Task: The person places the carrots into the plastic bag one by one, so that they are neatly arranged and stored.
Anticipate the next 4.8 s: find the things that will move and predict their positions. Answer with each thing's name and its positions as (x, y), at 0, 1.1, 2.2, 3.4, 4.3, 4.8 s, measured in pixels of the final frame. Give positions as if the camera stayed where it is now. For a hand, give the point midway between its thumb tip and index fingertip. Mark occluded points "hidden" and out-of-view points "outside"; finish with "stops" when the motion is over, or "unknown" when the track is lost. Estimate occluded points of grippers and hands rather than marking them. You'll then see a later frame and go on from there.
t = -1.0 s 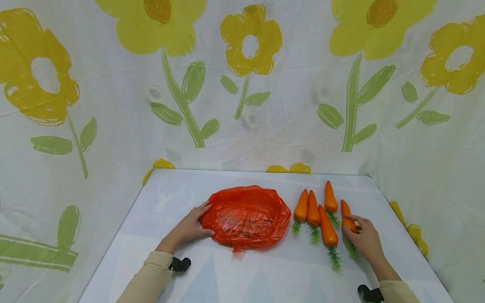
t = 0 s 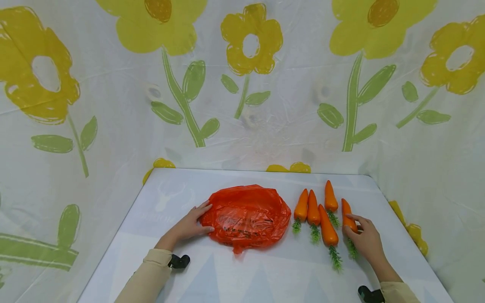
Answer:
orange toy carrot: (348, 215) (345, 213) (341, 212) (328, 212) (319, 211) (314, 212)
right hand: (346, 222) (344, 219) (339, 218) (328, 218) (318, 219) (313, 220)

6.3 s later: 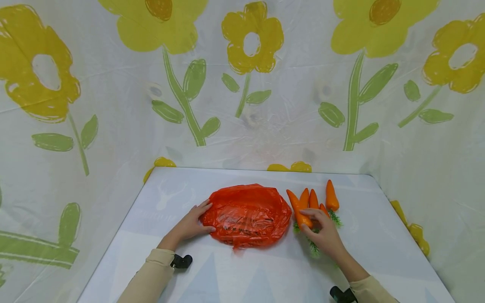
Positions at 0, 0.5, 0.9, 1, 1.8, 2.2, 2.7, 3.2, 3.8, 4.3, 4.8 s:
orange toy carrot: (300, 210) (297, 210) (293, 209) (292, 209) (283, 212) (279, 214) (274, 216) (269, 215) (263, 215) (257, 216) (252, 216)
right hand: (300, 220) (297, 219) (293, 218) (291, 219) (282, 220) (278, 221) (273, 222) (268, 223) (262, 223) (257, 223) (251, 222)

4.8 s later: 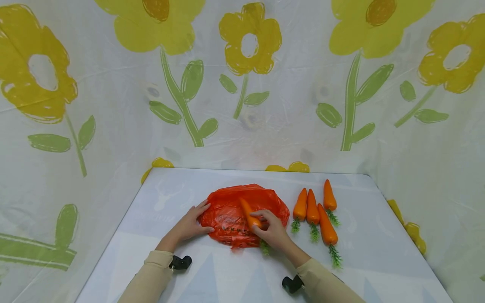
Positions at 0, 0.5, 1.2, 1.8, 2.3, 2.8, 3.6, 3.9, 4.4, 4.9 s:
orange toy carrot: (251, 216) (246, 215) (240, 213) (233, 211) (230, 212) (225, 211) (222, 212) stops
right hand: (249, 222) (244, 221) (238, 218) (231, 217) (227, 218) (222, 216) (217, 217) (215, 218) (214, 218) (217, 215)

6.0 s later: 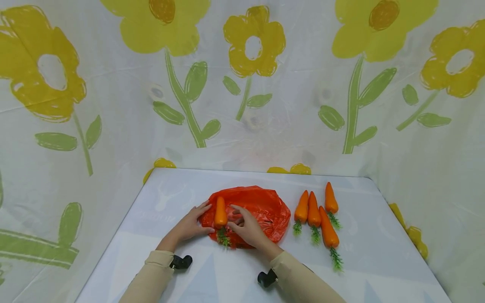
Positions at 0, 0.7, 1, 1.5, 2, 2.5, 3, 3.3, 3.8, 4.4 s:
right hand: (227, 215) (233, 216) (237, 215) (243, 217) (248, 218) (254, 217) (258, 218) (261, 218) (266, 216) (271, 215)

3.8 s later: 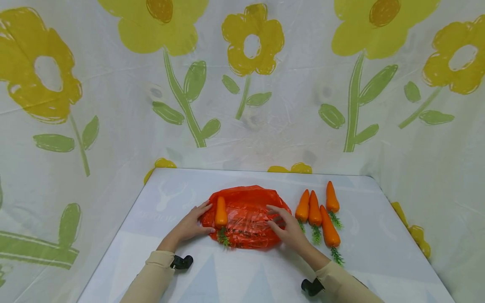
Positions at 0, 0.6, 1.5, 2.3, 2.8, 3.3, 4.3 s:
right hand: (266, 216) (271, 215) (281, 215) (292, 215) (298, 218) (304, 219) (320, 218)

